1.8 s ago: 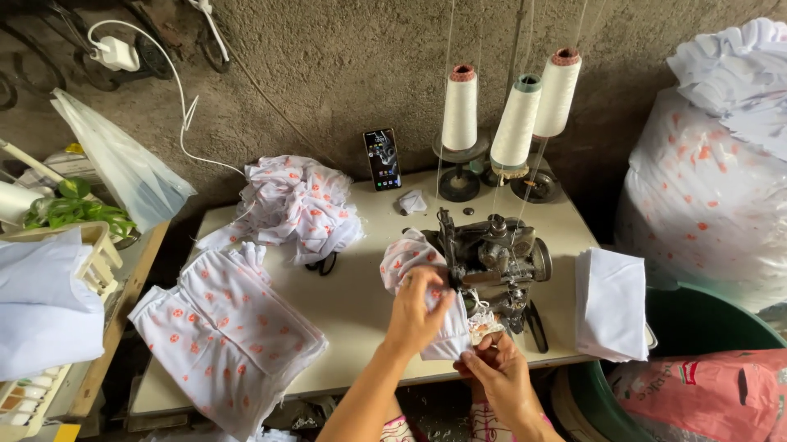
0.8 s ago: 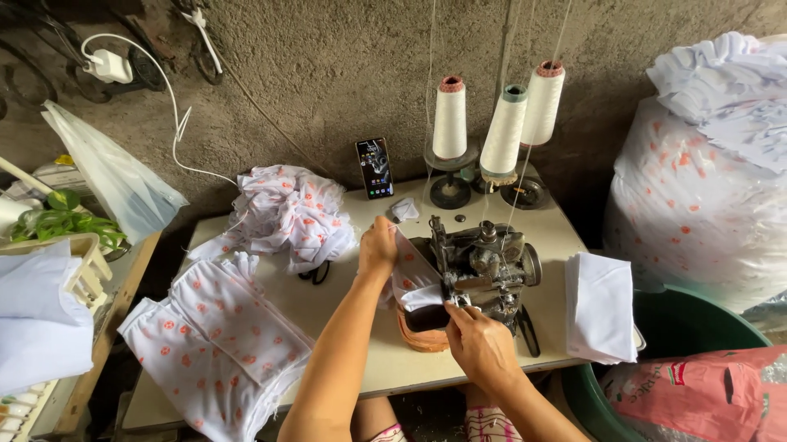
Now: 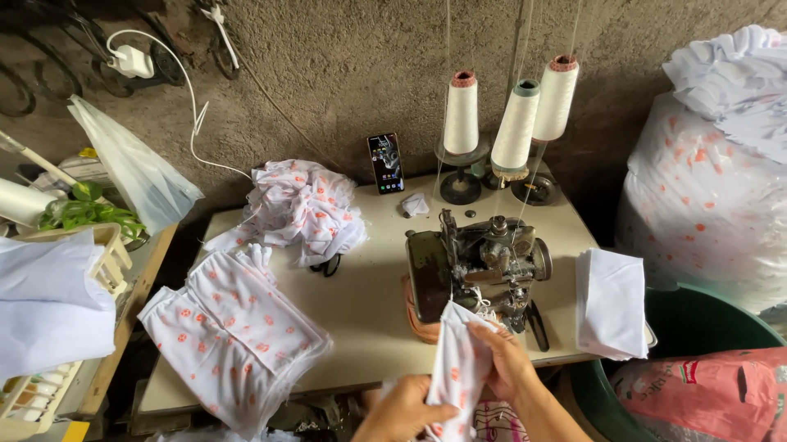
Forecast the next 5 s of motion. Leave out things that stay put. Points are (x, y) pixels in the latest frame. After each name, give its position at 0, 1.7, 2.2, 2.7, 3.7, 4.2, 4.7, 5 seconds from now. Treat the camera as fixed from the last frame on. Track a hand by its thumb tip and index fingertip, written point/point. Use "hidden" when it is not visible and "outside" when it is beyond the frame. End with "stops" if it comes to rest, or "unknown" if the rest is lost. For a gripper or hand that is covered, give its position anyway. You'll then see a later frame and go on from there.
white garment with orange print: (457, 368) (407, 408) (369, 410) (355, 426) (224, 334) stops
white garment with orange print: hidden hidden hidden hidden hidden hidden (292, 192) (319, 215)
left hand: (457, 417)/(459, 404) (235, 436)/(235, 430) unknown
right hand: (465, 326)/(469, 332) (453, 353)/(406, 380) (408, 432)/(398, 428) (397, 406)/(385, 394) (298, 332)/(294, 315) unknown

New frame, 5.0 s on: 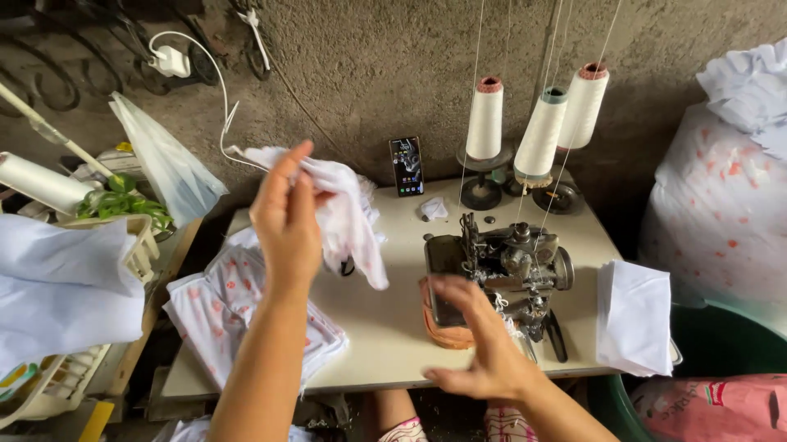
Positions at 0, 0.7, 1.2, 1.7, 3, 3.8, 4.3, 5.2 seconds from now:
white garment with orange print: (338, 215) (450, 381) (491, 420) (457, 387) (446, 354) (476, 374) (478, 370) (471, 349)
left hand: (305, 177)/(304, 147) (359, 329)/(364, 323) (480, 403)/(521, 358) (485, 325)/(475, 315) (449, 283)/(450, 279) (470, 354)/(480, 299) (486, 318)/(483, 302) (489, 323)/(485, 310)
right hand: (431, 374)/(439, 292) (507, 337)/(503, 320) (491, 326)/(483, 322) (465, 369)/(477, 354) (472, 409)/(467, 395) (499, 435)/(498, 439) (496, 418)/(496, 421) (487, 352)/(487, 359)

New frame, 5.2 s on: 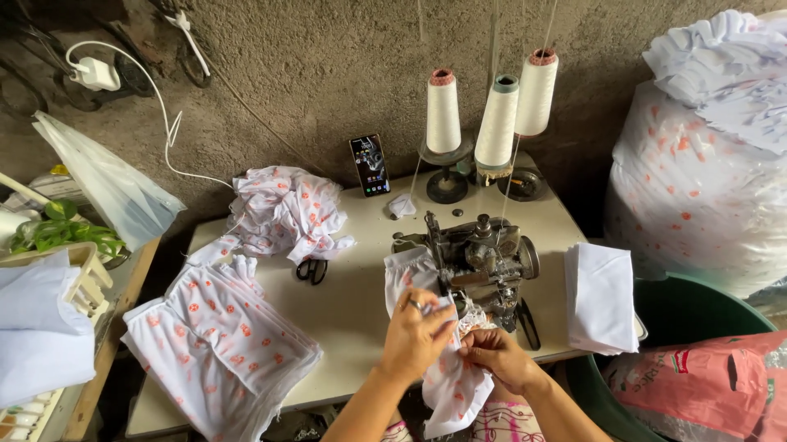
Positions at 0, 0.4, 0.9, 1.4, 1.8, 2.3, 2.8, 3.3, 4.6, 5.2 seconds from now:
white garment with orange print: (443, 350) (438, 337) (433, 312) (444, 333) (440, 321) (443, 327) (434, 333) (437, 323) (431, 326) (417, 300)
left hand: (458, 322)/(452, 309) (455, 319)/(424, 266) (446, 325)/(436, 320) (417, 398)/(402, 405) (501, 407)/(496, 403) (513, 424)/(525, 429) (382, 310)/(387, 315) (418, 330)/(415, 352) (404, 329)/(422, 324) (450, 319)/(447, 302)
right hand: (459, 351)/(460, 358) (456, 326)/(454, 336) (467, 372)/(462, 375) (505, 405)/(512, 407) (504, 405)/(502, 389) (517, 411)/(525, 408) (529, 416)/(521, 390) (509, 415)/(509, 413) (501, 421)/(505, 418) (491, 430)/(491, 428)

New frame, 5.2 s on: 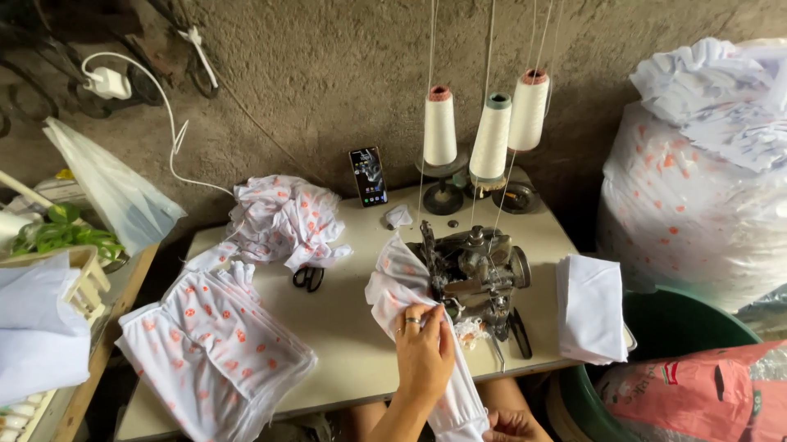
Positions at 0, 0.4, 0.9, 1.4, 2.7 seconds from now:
white garment with orange print: (412, 301) (416, 299) (407, 288) (417, 305) (372, 289)
left hand: (443, 318)/(441, 301) (449, 326)/(446, 309) (452, 320)/(433, 305) (408, 261)/(408, 249) (342, 255)/(340, 248)
right hand: (483, 431)/(483, 429) (464, 413)/(467, 414) (455, 380)/(462, 377) (453, 348)/(449, 337) (449, 324)/(447, 302)

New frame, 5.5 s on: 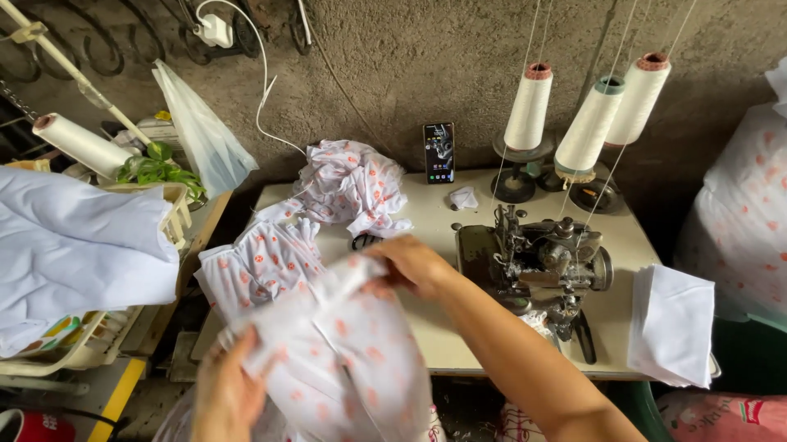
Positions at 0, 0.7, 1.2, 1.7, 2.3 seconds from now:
white garment with orange print: (338, 356) (275, 306) (266, 293) stops
white garment with orange print: hidden hidden (366, 201) (384, 185) (450, 327)
left hand: (248, 332)/(249, 327) (271, 380)/(258, 382) (374, 214)/(378, 209) (375, 134)/(376, 130) (381, 248)/(379, 229)
right hand: (365, 251)/(364, 260) (363, 316)/(351, 310) (413, 366)/(407, 350) (515, 407)/(486, 384) (511, 354)/(511, 357)

